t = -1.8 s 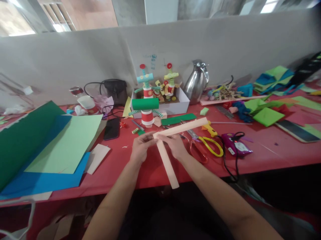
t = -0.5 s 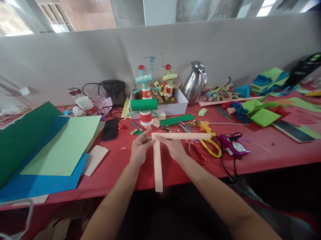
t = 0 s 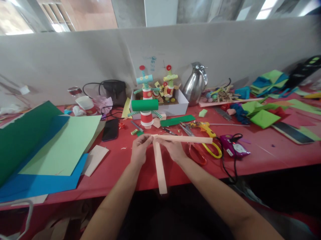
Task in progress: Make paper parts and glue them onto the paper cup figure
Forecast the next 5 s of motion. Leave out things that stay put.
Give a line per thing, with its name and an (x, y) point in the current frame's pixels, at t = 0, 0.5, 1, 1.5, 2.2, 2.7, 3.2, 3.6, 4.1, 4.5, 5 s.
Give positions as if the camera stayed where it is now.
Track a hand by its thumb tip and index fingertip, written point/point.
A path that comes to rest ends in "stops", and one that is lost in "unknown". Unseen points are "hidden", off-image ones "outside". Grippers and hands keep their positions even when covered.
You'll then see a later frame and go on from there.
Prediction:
left hand: (153, 137)/(152, 137) (153, 136)/(152, 138) (159, 141)/(155, 136) (157, 140)/(154, 136) (153, 139)/(150, 136) (154, 139)/(152, 135) (157, 140)/(154, 135) (158, 140)/(155, 136) (155, 137)/(154, 138) stops
right hand: (158, 138)/(158, 137) (157, 138)/(157, 137) (159, 136)/(160, 139) (163, 132)/(163, 137) (159, 141)/(155, 140) (157, 138)/(158, 137) (158, 138)/(159, 137) (158, 136)/(165, 135) (158, 137)/(158, 140) (157, 137)/(158, 142) (157, 138)/(159, 142)

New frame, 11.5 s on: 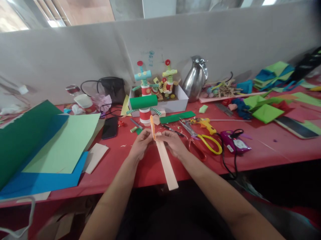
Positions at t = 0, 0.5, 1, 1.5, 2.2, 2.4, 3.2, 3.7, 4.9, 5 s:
interfolded pale peach paper strips: (157, 139) (159, 139) (157, 139) (156, 137) (155, 137) (156, 138) (151, 134) (154, 132) stops
right hand: (156, 137)/(163, 140) (157, 138)/(159, 138) (156, 139)/(156, 138) (156, 137)/(156, 137) (156, 137)/(156, 134) (157, 136)/(157, 135) (156, 140)/(153, 136) (156, 136)/(156, 136) stops

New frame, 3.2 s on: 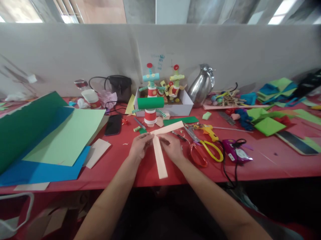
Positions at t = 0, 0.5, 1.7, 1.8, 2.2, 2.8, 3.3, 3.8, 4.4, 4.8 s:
left hand: (155, 135)/(151, 135) (158, 137)/(155, 135) (161, 139)/(158, 137) (162, 140)/(159, 137) (160, 138)/(158, 135) (159, 136)/(157, 139) (158, 135)/(155, 140) (156, 134)/(156, 138) (156, 136)/(155, 137) (158, 136)/(158, 138)
right hand: (160, 141)/(157, 137) (160, 137)/(160, 137) (161, 136)/(160, 137) (161, 136)/(161, 137) (161, 134)/(167, 133) (160, 136)/(160, 136) (159, 137)/(157, 138) (160, 136)/(158, 136) (159, 137)/(158, 137) (159, 138)/(160, 139)

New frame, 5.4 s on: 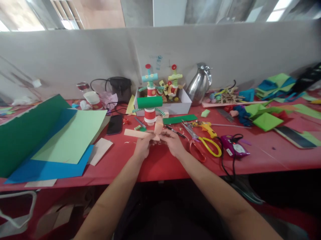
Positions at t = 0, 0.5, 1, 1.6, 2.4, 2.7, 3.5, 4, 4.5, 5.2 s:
interfolded pale peach paper strips: (156, 135) (158, 137) (158, 136) (158, 136) (159, 138) (163, 131) (157, 134) (157, 138) stops
left hand: (155, 135)/(154, 133) (155, 134)/(156, 133) (158, 135)/(154, 129) (160, 137)/(159, 136) (159, 138)/(160, 139) (164, 142)/(163, 132) (155, 134)/(154, 132) (156, 134)/(155, 133) (158, 136)/(155, 133) (159, 136)/(158, 134)
right hand: (159, 135)/(160, 134) (159, 136)/(160, 134) (160, 135)/(161, 130) (161, 134)/(160, 134) (160, 136)/(161, 138) (166, 130)/(167, 132) (160, 134)/(160, 132) stops

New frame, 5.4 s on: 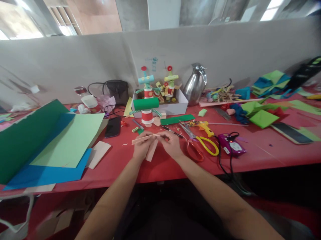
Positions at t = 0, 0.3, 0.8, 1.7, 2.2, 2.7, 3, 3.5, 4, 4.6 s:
left hand: (155, 137)/(154, 137) (156, 137)/(154, 137) (156, 143)/(156, 140) (153, 141)/(154, 138) (154, 142)/(154, 139) (156, 141)/(153, 138) (156, 139)/(154, 136) (156, 140)/(153, 138) (155, 138)/(154, 137) (154, 137)/(151, 136)

